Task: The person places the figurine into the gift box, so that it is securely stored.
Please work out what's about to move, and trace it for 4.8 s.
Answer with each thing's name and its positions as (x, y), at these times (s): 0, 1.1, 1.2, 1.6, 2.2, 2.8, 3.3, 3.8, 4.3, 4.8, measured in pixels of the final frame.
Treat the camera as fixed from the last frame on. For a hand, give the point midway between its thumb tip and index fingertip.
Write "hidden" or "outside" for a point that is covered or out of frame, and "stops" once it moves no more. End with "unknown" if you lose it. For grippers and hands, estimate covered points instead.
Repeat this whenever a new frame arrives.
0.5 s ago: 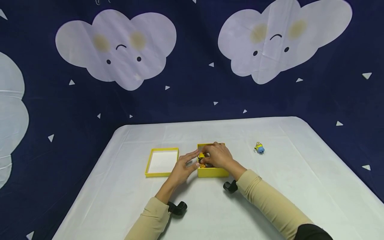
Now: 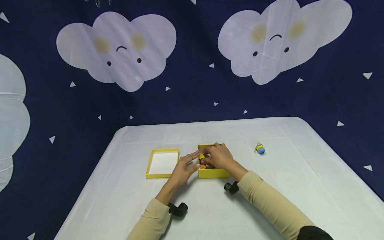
right hand: (202, 157) (210, 148) (212, 148) (223, 144) (242, 142) (255, 143) (261, 146) stops

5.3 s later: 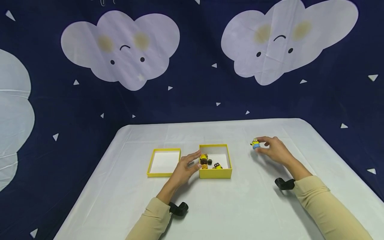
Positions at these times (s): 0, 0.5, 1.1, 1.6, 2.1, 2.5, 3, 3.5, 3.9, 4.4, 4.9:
yellow and blue minion figurine: (256, 144) (244, 143) (227, 145) (220, 149) (217, 151) (216, 153) (216, 155) (216, 157) stops
right hand: (257, 144) (244, 143) (228, 146) (220, 149) (218, 151) (217, 153) (216, 155) (216, 157) (215, 157) (215, 157) (217, 154)

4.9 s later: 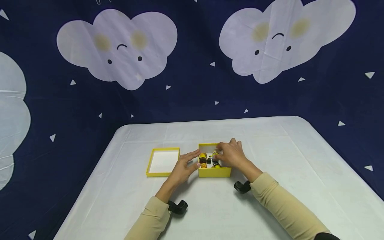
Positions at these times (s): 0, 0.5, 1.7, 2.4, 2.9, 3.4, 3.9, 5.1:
left hand: (200, 159) (195, 153) (156, 155) (147, 162) (148, 164) (149, 167) (150, 167) (149, 163)
right hand: (216, 153) (217, 148) (182, 159) (174, 162) (173, 165) (171, 167) (174, 165) (174, 160)

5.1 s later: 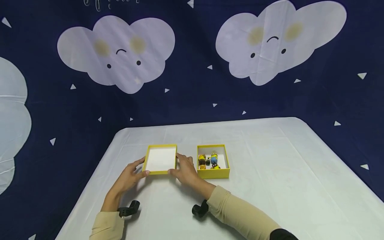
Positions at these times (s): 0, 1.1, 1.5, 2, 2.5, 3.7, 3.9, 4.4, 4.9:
yellow gift box lid: (161, 159) (172, 142) (180, 139) (190, 139) (199, 139) (212, 147) (213, 148) (212, 153) (212, 155)
left hand: (148, 164) (158, 151) (166, 148) (176, 148) (184, 148) (195, 150) (196, 152) (196, 157) (196, 161)
right hand: (173, 162) (187, 148) (196, 147) (206, 146) (215, 146) (230, 149) (230, 150) (227, 157) (227, 160)

